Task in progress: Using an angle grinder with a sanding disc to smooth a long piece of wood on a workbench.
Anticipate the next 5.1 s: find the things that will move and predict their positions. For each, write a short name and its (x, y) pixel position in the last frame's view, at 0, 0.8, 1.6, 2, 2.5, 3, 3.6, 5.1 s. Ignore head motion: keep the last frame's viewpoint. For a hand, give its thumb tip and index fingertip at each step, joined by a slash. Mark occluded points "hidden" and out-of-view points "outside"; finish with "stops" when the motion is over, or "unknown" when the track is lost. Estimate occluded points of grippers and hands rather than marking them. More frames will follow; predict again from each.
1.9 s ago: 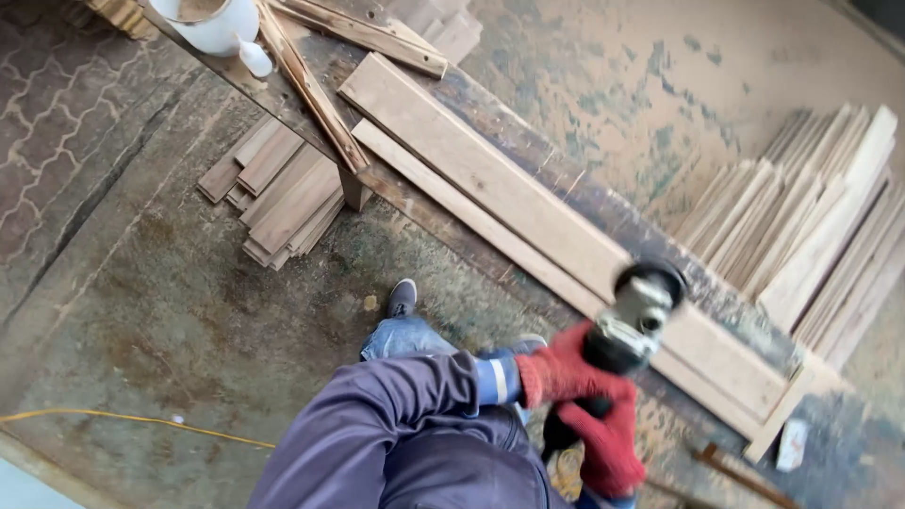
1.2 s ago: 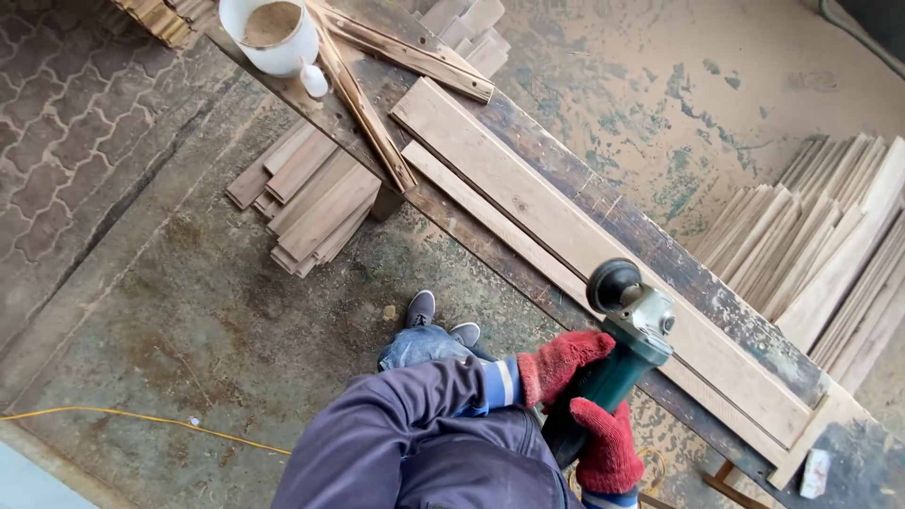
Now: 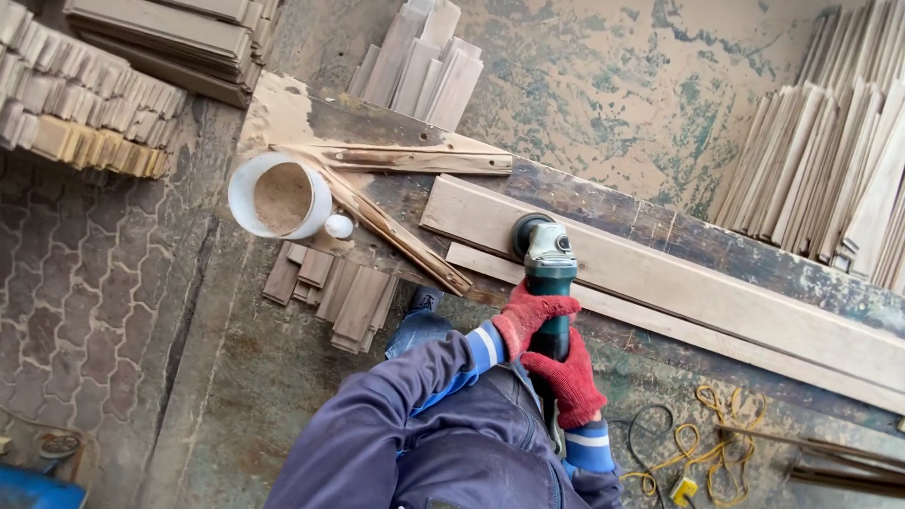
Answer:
teal angle grinder: (549, 276) (600, 293) (510, 265) (486, 263) (522, 278) (567, 285) (586, 291) (483, 257)
left hand: (571, 307)/(563, 289) (625, 322)/(604, 303) (539, 286)/(523, 275) (517, 280)/(503, 271) (549, 297)/(533, 284) (591, 307)/(573, 292) (611, 323)/(593, 305) (509, 278)/(497, 272)
right hand: (528, 360)/(545, 332) (564, 367)/(587, 359) (494, 352)/(519, 337) (475, 347)/(503, 329) (498, 358)/(527, 345) (533, 358)/(559, 352) (552, 364)/(575, 358) (469, 340)/(494, 323)

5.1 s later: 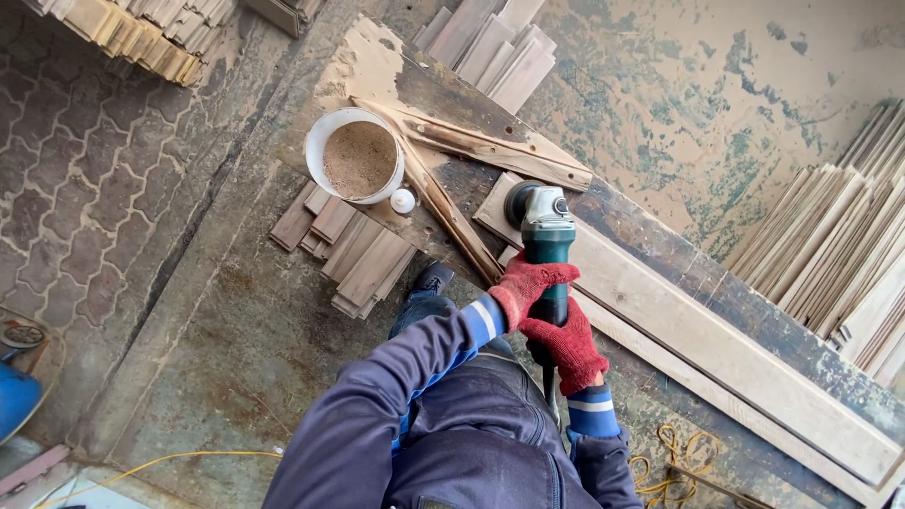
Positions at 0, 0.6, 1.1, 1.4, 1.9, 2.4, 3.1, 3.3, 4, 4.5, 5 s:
teal angle grinder: (547, 242) (532, 243) (539, 252) (522, 264) (635, 297) (567, 252) (639, 295) (619, 285) (520, 246) (624, 305) (554, 274)
left hand: (571, 269)/(555, 260) (554, 262)/(541, 256) (561, 282)/(547, 267) (553, 288)/(535, 279) (646, 336)/(632, 324) (588, 286)/(568, 271) (653, 336)/(630, 311) (641, 328)/(618, 303) (544, 278)/(528, 266) (630, 345)/(613, 317) (577, 298)/(558, 287)
right hand: (514, 320)/(539, 309) (506, 326)/(529, 313) (508, 335)/(532, 324) (500, 345)/(526, 325) (580, 359)/(589, 351) (527, 328)/(552, 322) (577, 350)/(596, 352) (568, 345)/(585, 347) (474, 314)/(504, 309) (552, 351)/(570, 353) (516, 345)/(541, 334)

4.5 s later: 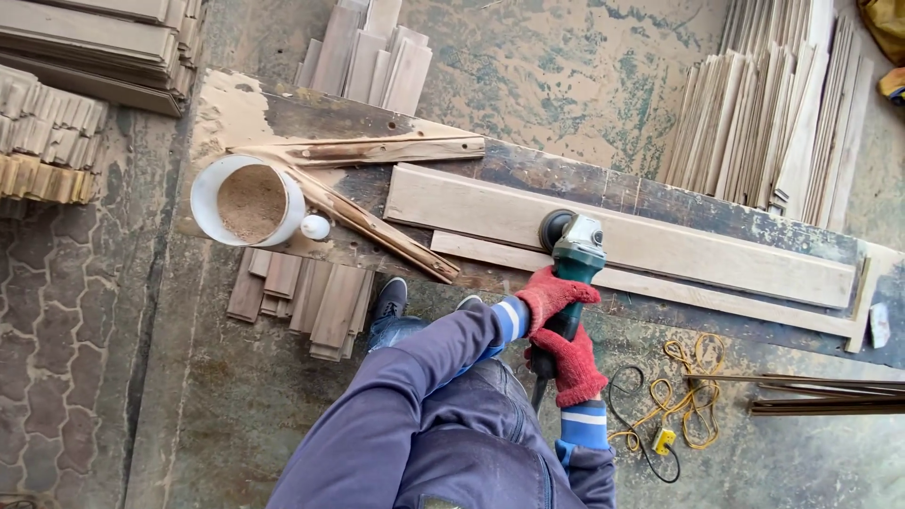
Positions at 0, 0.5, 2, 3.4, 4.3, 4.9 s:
teal angle grinder: (575, 263) (500, 260) (512, 246) (482, 241) (525, 249) (463, 259)
left hand: (594, 298)/(573, 277) (529, 274)/(511, 270) (540, 270)/(524, 259) (510, 262)/(494, 253) (555, 279)/(537, 263) (493, 279)/(479, 270)
right hand: (525, 332)/(544, 326) (488, 340)/(510, 320) (490, 324)/(512, 314) (475, 322)/(495, 310) (498, 332)/(516, 323) (460, 345)/(479, 329)

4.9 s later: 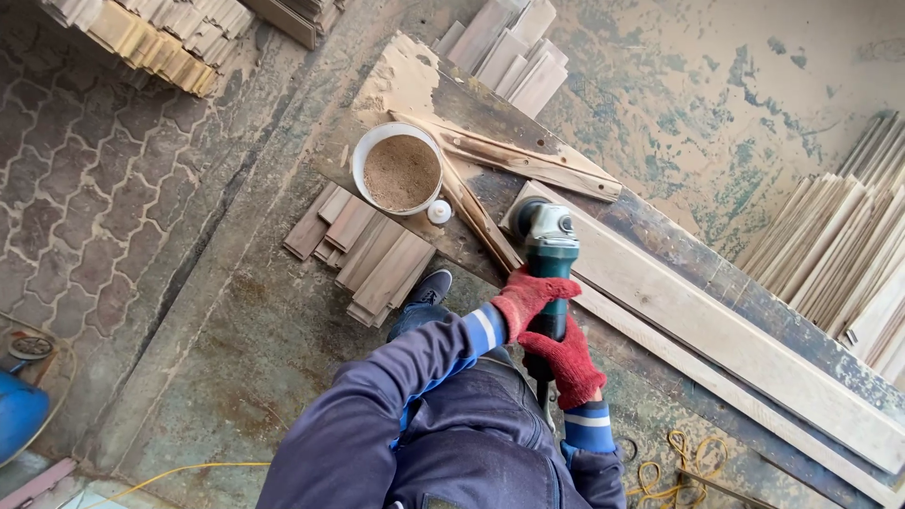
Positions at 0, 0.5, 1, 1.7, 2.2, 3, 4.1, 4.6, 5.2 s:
teal angle grinder: (550, 257) (547, 264) (536, 263) (550, 248) (655, 301) (526, 235) (526, 259) (532, 263) (622, 306)
left hand: (575, 287)/(558, 274) (556, 286)/(560, 285) (557, 282)/(544, 276) (576, 274)/(557, 263) (664, 340)/(643, 314) (549, 264)/(532, 250) (549, 287)/(538, 276) (558, 290)/(539, 277) (637, 344)/(619, 325)
right hand: (518, 336)/(537, 330) (515, 342)/(536, 335) (500, 343)/(527, 330) (516, 324)/(540, 317) (585, 349)/(600, 348) (494, 314)/(516, 305) (495, 338)/(520, 322) (500, 341)/(523, 327) (570, 370)/(579, 361)

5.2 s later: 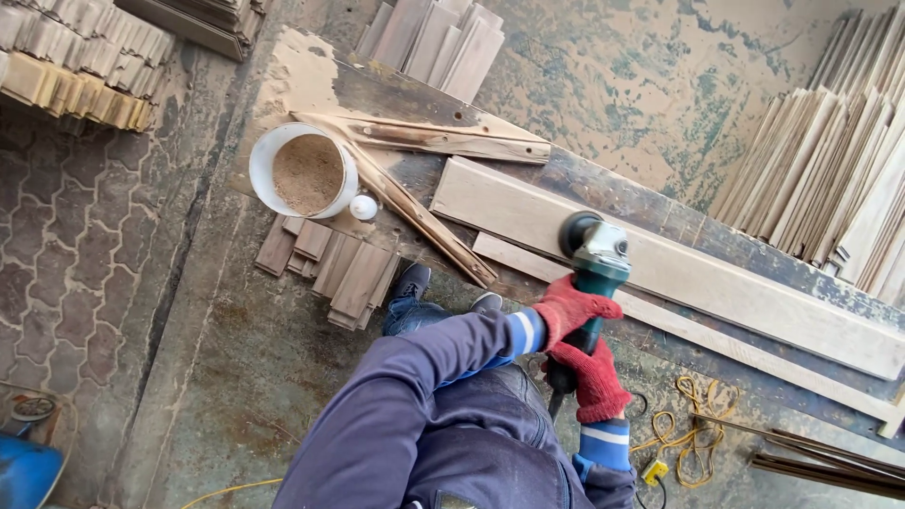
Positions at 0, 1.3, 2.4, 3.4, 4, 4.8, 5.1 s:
teal angle grinder: (597, 274) (570, 261) (542, 234) (514, 229) (570, 253) (625, 283) (567, 264)
left hand: (616, 312)/(599, 294) (590, 296)/(571, 275) (573, 260)/(551, 245) (544, 260)/(525, 242) (599, 285)/(577, 265) (645, 317)/(621, 292) (598, 293)/(574, 275)
right hand: (553, 349)/(563, 337) (518, 339)/(540, 329) (510, 314)/(532, 303) (480, 317)/(502, 301) (528, 336)/(548, 324) (577, 365)/(591, 350) (540, 353)/(556, 334)

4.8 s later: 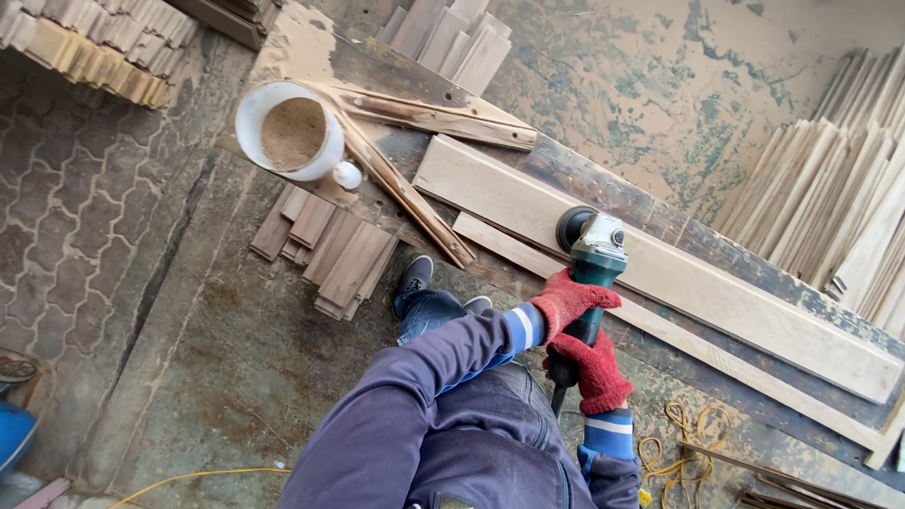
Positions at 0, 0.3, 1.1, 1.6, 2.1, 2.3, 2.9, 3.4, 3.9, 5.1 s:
teal angle grinder: (595, 266) (538, 242) (521, 231) (510, 221) (600, 275) (579, 266) (445, 225) (540, 251) (537, 243) (624, 293)
left hand: (615, 302)/(594, 281) (566, 271)/(547, 257) (549, 263)/(531, 249) (542, 252)/(524, 237) (612, 314)/(596, 291) (598, 307)/(580, 285) (477, 247)/(464, 240) (557, 286)/(546, 273) (560, 277)/(543, 262) (647, 331)/(622, 305)
right hand: (541, 341)/(558, 330) (505, 327)/(524, 313) (479, 311)/(498, 301) (474, 303)/(497, 294) (537, 334)/(549, 328) (519, 334)/(533, 326) (423, 318)/(445, 298) (500, 332)/(510, 319) (485, 321)/(504, 309) (566, 354)/(579, 346)

